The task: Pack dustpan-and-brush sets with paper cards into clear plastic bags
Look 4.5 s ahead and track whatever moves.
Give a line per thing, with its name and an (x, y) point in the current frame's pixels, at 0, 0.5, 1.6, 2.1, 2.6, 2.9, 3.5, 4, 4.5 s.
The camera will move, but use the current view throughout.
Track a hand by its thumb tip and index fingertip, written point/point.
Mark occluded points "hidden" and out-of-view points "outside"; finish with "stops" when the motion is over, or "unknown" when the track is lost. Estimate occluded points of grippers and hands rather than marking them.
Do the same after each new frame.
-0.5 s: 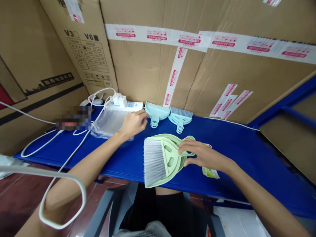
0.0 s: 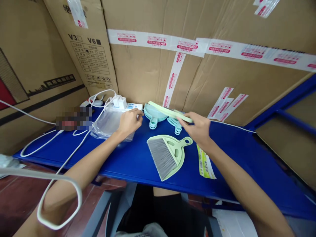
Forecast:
green dustpan: (165, 112) (155, 112) (149, 109) stops
green dustpan: (174, 155) (174, 155) (162, 150) (162, 139) stops
green brush with grey bristles: (164, 109) (155, 110) (154, 110) (154, 110) (154, 110) (147, 107) (150, 108) (178, 115) (178, 116)
green brush with grey bristles: (167, 154) (167, 154) (162, 145) (160, 108) (155, 107) (153, 105) (152, 106) (180, 113) (179, 114)
left hand: (140, 117)/(144, 117) (146, 121)/(150, 119) (152, 122)/(154, 121) (145, 114)/(146, 117) (153, 123)/(153, 125) (153, 124)/(152, 125) (154, 124)/(152, 125) (153, 129)/(153, 121) (153, 130)/(154, 123)
right hand: (178, 118)/(182, 119) (152, 126)/(154, 121) (173, 160)/(173, 157) (161, 112)/(162, 113) (152, 118)/(153, 114) (150, 118)/(152, 113) (150, 116)/(152, 112) (179, 117)/(182, 114) (174, 128)/(175, 118)

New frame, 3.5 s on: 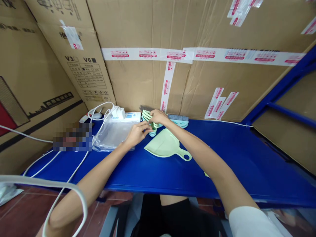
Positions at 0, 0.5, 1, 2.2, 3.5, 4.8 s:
green dustpan: (163, 144) (163, 144) (163, 144) (165, 145) (156, 116) (155, 118)
green brush with grey bristles: (148, 115) (176, 119) (176, 120) (179, 123) stops
green brush with grey bristles: (150, 112) (178, 116) (176, 117) (178, 118) (179, 120) (179, 120)
left hand: (153, 130)/(152, 131) (153, 134)/(153, 127) (153, 135)/(153, 128) (160, 155)/(166, 150) (143, 116)/(144, 119) (153, 131)/(154, 125)
right hand: (149, 123)/(150, 118) (177, 120)/(179, 117) (174, 131)/(174, 121) (176, 131)/(176, 122) (163, 124)/(156, 117) (177, 138)/(174, 132)

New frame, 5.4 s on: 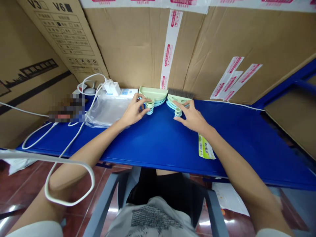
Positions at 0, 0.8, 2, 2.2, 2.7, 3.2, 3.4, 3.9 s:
green dustpan: (154, 98) (154, 98) (154, 98) (154, 98) (154, 99) (154, 96) (154, 88) (175, 143)
green dustpan: (154, 95) (154, 95) (154, 95) (154, 95) (154, 96) (154, 93) (154, 84) (174, 141)
left hand: (149, 109)/(151, 102) (147, 106)/(150, 105) (145, 106)/(149, 106) (147, 107)/(150, 106) (149, 109)/(148, 104) (147, 102)/(144, 101) (142, 98)/(139, 97) (159, 178)/(169, 181)
right hand: (177, 116)/(176, 102) (194, 135)/(196, 131) (196, 128)/(197, 125) (196, 129)/(198, 126) (199, 113)/(199, 113) (199, 108)/(197, 110) (199, 108)/(197, 110) (204, 105)/(201, 107)

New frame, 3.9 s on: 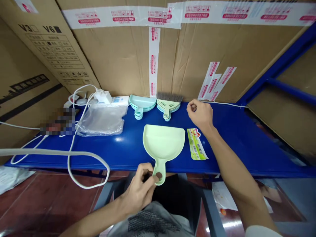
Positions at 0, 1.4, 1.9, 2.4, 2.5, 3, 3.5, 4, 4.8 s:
green dustpan: (164, 144) (177, 139) (175, 137) stops
green dustpan: (163, 141) (141, 138) (139, 137) stops
left hand: (151, 178)/(160, 180) (132, 171)/(138, 167) (99, 71)/(94, 55) outside outside (135, 115)/(130, 111) (126, 124)/(123, 108) (133, 120)/(132, 114) (144, 119)/(142, 114)
right hand: (190, 106)/(188, 107) (177, 138)/(177, 128) (175, 136)/(175, 126) (175, 136)/(174, 126) (175, 136)/(174, 126) (175, 136)/(173, 126) (174, 135)/(173, 126) (174, 135)/(173, 127) (170, 119)/(166, 116)

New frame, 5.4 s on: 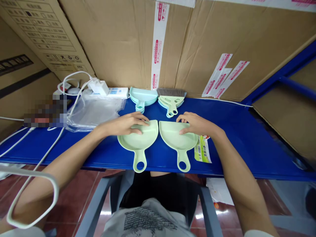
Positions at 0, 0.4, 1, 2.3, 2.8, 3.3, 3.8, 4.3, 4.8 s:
yellow-green paper cards: (202, 148) (202, 148) (202, 148) (207, 146) (208, 147) (205, 148) (210, 150) stops
right hand: (178, 133)/(177, 124) (179, 130)/(178, 122) (203, 134)/(198, 127) (198, 128)/(200, 126) (198, 127)/(199, 128) (201, 131)/(201, 126) (200, 133)/(202, 127) (201, 135)/(200, 128) (201, 136)/(199, 130)

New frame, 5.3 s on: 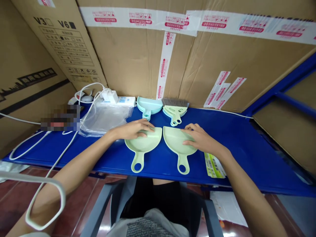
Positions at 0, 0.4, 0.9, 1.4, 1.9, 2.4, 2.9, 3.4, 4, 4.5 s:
green brush with grey bristles: (175, 111) (175, 111) (175, 111) (175, 111) (175, 111) (175, 111) (175, 111) (171, 110) (173, 109) (181, 138)
green brush with grey bristles: (175, 108) (175, 108) (175, 107) (166, 99) (141, 130) (143, 138) stops
left hand: (146, 135)/(155, 134) (147, 135)/(156, 135) (148, 124)/(150, 126) (134, 102)/(134, 105) (120, 92)/(122, 97) (135, 103)/(135, 105) (139, 108)/(139, 111) stops
right hand: (183, 141)/(179, 133) (183, 128)/(183, 124) (175, 124)/(177, 126) (171, 127)/(174, 132) (148, 163)/(148, 170) (139, 164)/(141, 165) (155, 126)/(162, 127) (171, 114)/(170, 113) (174, 114)/(173, 114) (182, 148)/(181, 146)

